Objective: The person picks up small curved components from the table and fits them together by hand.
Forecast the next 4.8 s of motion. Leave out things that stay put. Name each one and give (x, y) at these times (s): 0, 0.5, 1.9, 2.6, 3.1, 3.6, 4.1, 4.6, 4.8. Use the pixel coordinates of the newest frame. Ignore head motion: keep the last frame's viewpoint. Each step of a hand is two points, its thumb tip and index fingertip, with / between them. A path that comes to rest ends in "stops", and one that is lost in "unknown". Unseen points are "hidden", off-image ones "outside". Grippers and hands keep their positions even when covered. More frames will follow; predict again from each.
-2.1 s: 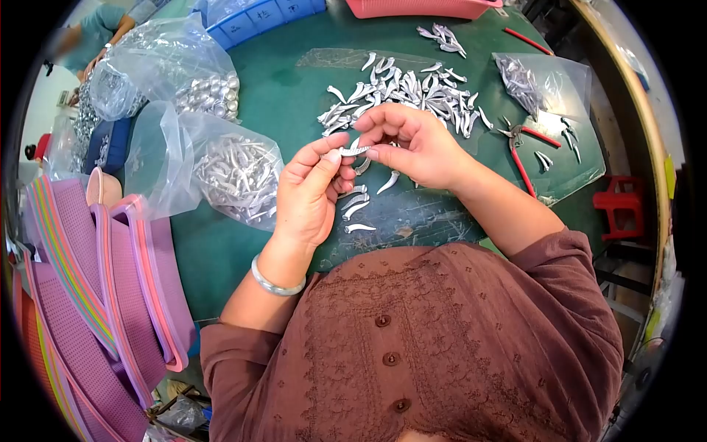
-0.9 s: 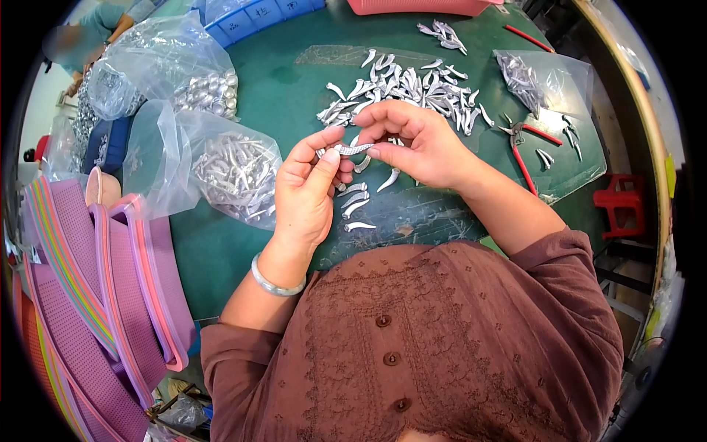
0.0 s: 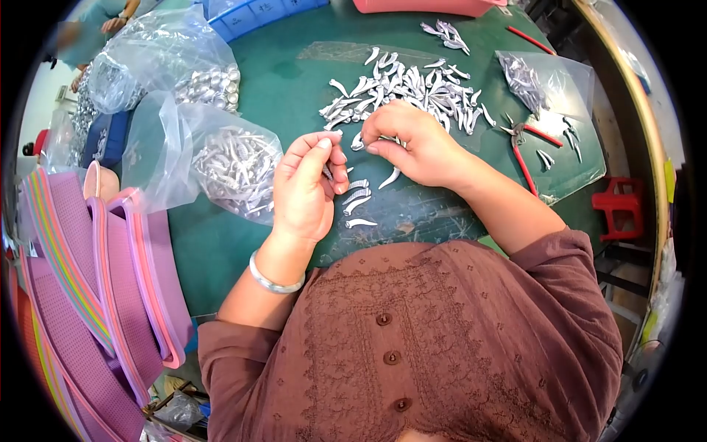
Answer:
curved silver component: hidden hidden hidden hidden (462, 104) (425, 135) (387, 161) stops
left hand: (323, 141)/(336, 140) (337, 148)/(350, 147) (341, 147)/(351, 144) (351, 152)/(360, 150) (355, 156)/(365, 154) (363, 161)/(372, 158) (371, 164)/(388, 176) (373, 168)/(382, 160) (372, 167)/(381, 159)
right hand: (377, 147)/(374, 142) (375, 145)/(379, 140) (567, 70)/(576, 66) (483, 103)/(473, 92) (473, 110)/(478, 105) (441, 141)/(447, 135) (408, 164)/(411, 160) (408, 169)/(410, 154) (409, 167)/(411, 151)

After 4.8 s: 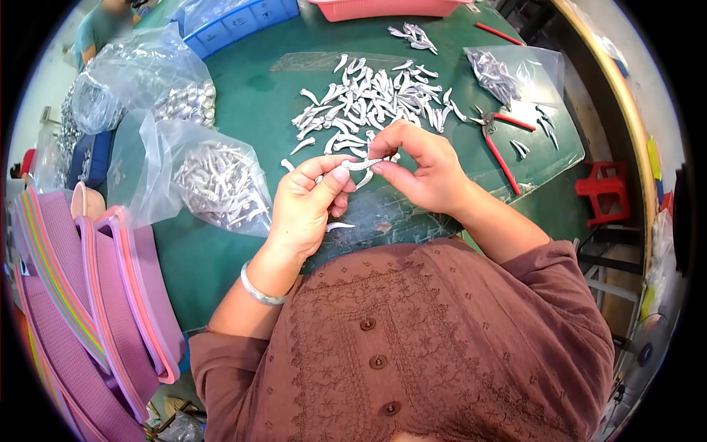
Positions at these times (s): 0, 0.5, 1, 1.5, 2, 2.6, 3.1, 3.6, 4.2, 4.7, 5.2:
curved silver component: (361, 165) (360, 165) (359, 164) (324, 172) (333, 201) (337, 209) hidden hidden hidden hidden hidden
curved silver component: (365, 179) (365, 179) (365, 179) (365, 184) (378, 156) (362, 155) hidden hidden hidden hidden hidden
curved silver component: hidden hidden hidden hidden hidden hidden hidden hidden (431, 123) (373, 176) (386, 160)
left hand: (343, 169)/(352, 162) (341, 167)/(350, 160) (341, 167)/(350, 159) (310, 158)/(321, 149) (340, 170)/(347, 169) (348, 177)/(362, 174) (341, 172)/(354, 168) (342, 171)/(352, 167) (343, 174)/(355, 169) (362, 186)/(363, 164) (351, 178)/(353, 162)
right hand: (379, 167)/(379, 150) (383, 166)/(380, 147) (381, 165)/(380, 148) (380, 181)/(369, 173) (378, 143)/(371, 137) (371, 140)/(373, 141) (579, 70)/(582, 71) (482, 98)/(487, 94) (445, 127)/(442, 124) (391, 170)/(381, 166) (397, 155)/(382, 151)

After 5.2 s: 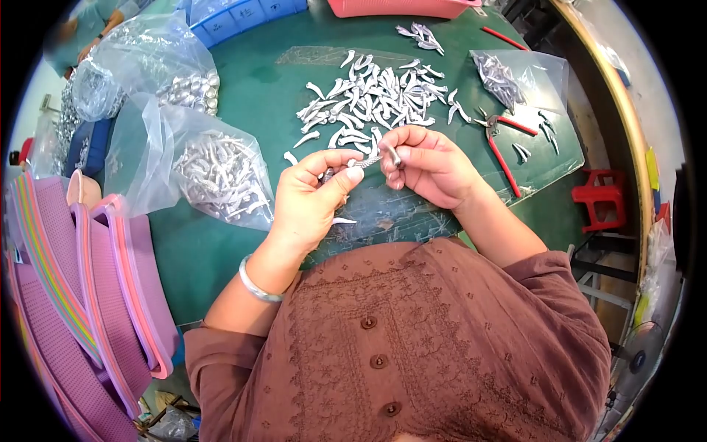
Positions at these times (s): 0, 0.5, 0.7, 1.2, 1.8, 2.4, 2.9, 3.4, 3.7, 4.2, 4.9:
curved silver component: (393, 156) (401, 172) hidden hidden hidden (448, 133) (416, 146) (407, 146) (406, 145) (401, 146) (399, 153)
left hand: (357, 173)/(360, 157) (360, 173)/(361, 155) (364, 177)/(363, 153) (362, 176)/(361, 153) (352, 165)/(359, 158) (397, 167)/(409, 164) (394, 158)/(411, 159) (386, 153)/(394, 158) (386, 153)/(393, 155) (384, 156)/(392, 149) (379, 150)/(387, 153)
right hand: (405, 152)/(389, 147) (394, 150)/(387, 162) (389, 158)/(386, 165) (388, 156)/(386, 163) (579, 90)/(579, 88) (466, 104)/(424, 78) (438, 115)/(393, 96) (444, 111)/(398, 109) (437, 133)/(419, 142) (422, 153)/(416, 141) (421, 157)/(412, 137)

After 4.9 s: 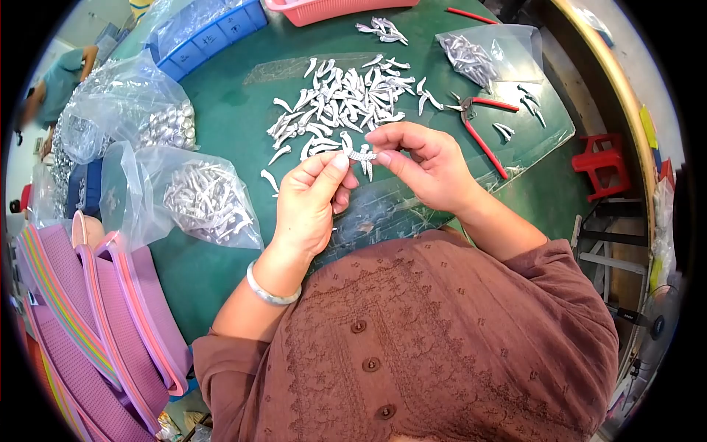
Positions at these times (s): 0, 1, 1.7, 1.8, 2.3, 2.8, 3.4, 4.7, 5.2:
curved silver component: (361, 157) (364, 157) (368, 157) (367, 158) (369, 161) (336, 189) (343, 201) hidden hidden
curved silver component: (422, 103) (422, 103) (422, 103) (422, 103) (422, 103) (422, 103) (421, 100) (374, 166) (374, 167)
left hand: (340, 157)/(350, 159) (340, 160)/(351, 165) (347, 165)/(356, 167) (347, 166)/(357, 168) (346, 163)/(353, 169) (330, 165)/(334, 168) (350, 175)/(361, 165) (358, 173)/(363, 169) (360, 175)/(361, 163)
right hand: (385, 157)/(371, 138) (386, 152)/(369, 136) (389, 148)/(373, 129) (389, 147)/(373, 128) (388, 152)/(371, 138) (432, 99)/(433, 92) (425, 102)/(431, 103) (383, 166)/(381, 154) (389, 168)/(382, 141)

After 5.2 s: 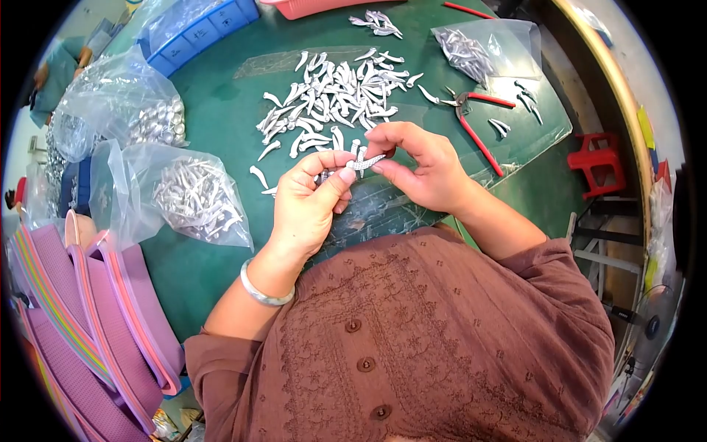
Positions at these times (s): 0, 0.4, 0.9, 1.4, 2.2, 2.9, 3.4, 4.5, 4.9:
curved silver component: (365, 164) (366, 161) (352, 172) (349, 173) (346, 171) (349, 171) (346, 186) hidden hidden
curved silver component: (413, 80) (413, 80) (411, 81) (373, 123) (355, 147) (358, 147) (353, 155) (346, 176) hidden
curved silver component: (429, 95) (429, 95) (429, 95) (429, 95) (429, 95) (429, 95) (429, 95) (429, 95) (395, 116)
left hand: (350, 171)/(351, 159) (345, 167)/(348, 158) (328, 163)/(338, 160) (328, 162)/(341, 155) (328, 162)/(341, 155) (330, 161)/(339, 156) (332, 166)/(346, 158) (326, 160)/(342, 158) (336, 166)/(347, 163)
right hand: (381, 165)/(372, 136) (393, 145)/(385, 125) (427, 78)/(422, 78) (394, 124)/(393, 118) (376, 149)/(377, 142) (379, 150)/(380, 143) (380, 157)/(381, 152) (438, 99)/(441, 92) (406, 122)/(404, 117)

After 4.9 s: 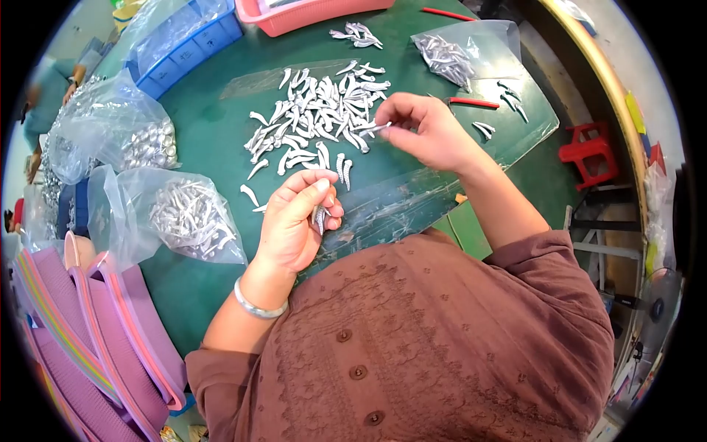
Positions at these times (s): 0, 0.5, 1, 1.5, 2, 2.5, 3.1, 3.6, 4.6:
curved silver component: (374, 129) (336, 170) (335, 175) (336, 181) (343, 176) (342, 176) (340, 173) (348, 165) (318, 166)
left hand: (321, 182)/(331, 178) (336, 186)/(343, 191) (326, 183)/(331, 183) (327, 181)/(334, 184) (324, 180)/(334, 173) (321, 178)/(333, 171) (312, 175)/(332, 169) (302, 174)/(316, 152) (293, 169)/(310, 151)
right hand: (386, 134)/(384, 129) (344, 178)/(329, 156) (348, 172)/(331, 166) (348, 178)/(329, 164) (357, 177)/(340, 148) (359, 176)/(342, 148) (356, 168)/(339, 149) (361, 155)/(352, 151) (332, 154)/(328, 161)

